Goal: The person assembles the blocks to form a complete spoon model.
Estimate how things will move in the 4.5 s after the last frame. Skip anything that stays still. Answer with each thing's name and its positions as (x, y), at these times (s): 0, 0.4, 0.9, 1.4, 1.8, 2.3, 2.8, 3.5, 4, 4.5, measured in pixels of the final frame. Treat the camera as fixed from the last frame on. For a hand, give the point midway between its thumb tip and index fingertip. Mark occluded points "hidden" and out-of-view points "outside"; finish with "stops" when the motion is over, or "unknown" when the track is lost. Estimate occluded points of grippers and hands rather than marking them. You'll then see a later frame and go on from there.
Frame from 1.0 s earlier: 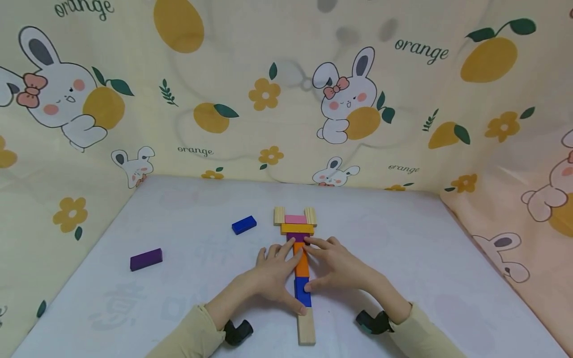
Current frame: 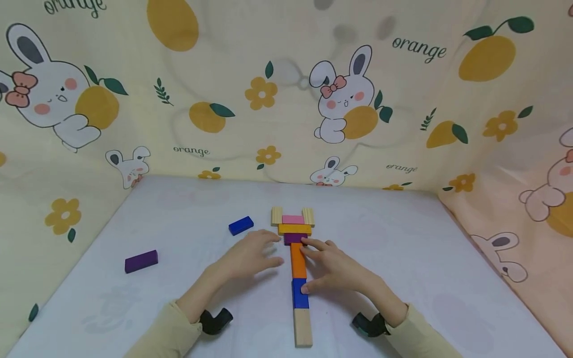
blue wooden block: (241, 226) (241, 226) (241, 226) (241, 226) (242, 226) (241, 226) (241, 227) (243, 228) (277, 206) (288, 208)
left hand: (287, 249) (239, 220) (235, 222) (240, 228) (240, 228) (240, 229) (241, 229) (243, 229) (277, 208) (289, 207)

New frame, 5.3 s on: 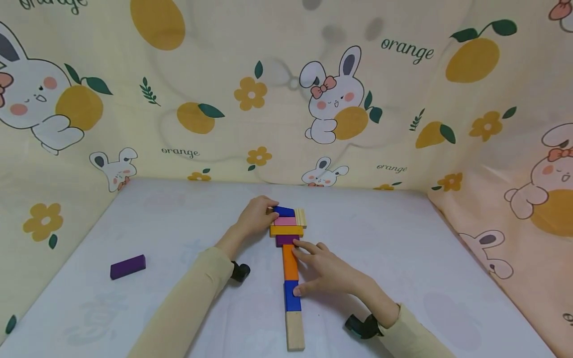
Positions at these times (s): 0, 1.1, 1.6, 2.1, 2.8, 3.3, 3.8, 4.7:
left hand: (284, 209) (283, 212) (276, 212) (210, 226) (146, 245) (141, 252) (141, 255) (136, 265)

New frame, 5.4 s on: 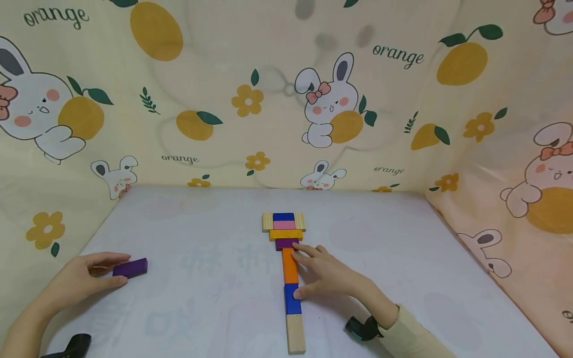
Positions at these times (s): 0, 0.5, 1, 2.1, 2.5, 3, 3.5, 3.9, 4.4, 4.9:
purple wooden block: (130, 268) (131, 266) (131, 263) (166, 246) (198, 234) (232, 218) (260, 202) (272, 201) (266, 205) (274, 207)
left hand: (137, 268) (138, 265) (139, 263) (170, 246) (203, 234) (237, 217) (265, 200) (275, 200) (269, 201) (273, 203)

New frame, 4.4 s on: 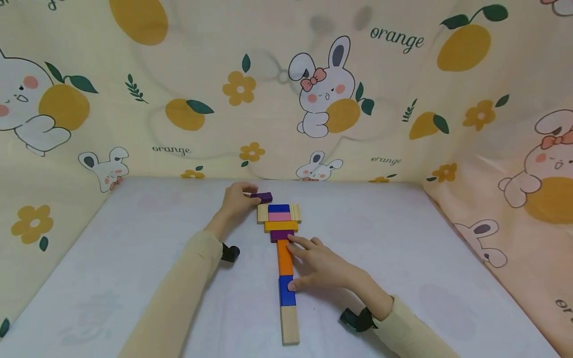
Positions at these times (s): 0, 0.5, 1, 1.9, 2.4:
purple wooden block: (261, 198) (269, 200) (274, 201) stops
left hand: (264, 193) (268, 196) (273, 196) (276, 196) (270, 198)

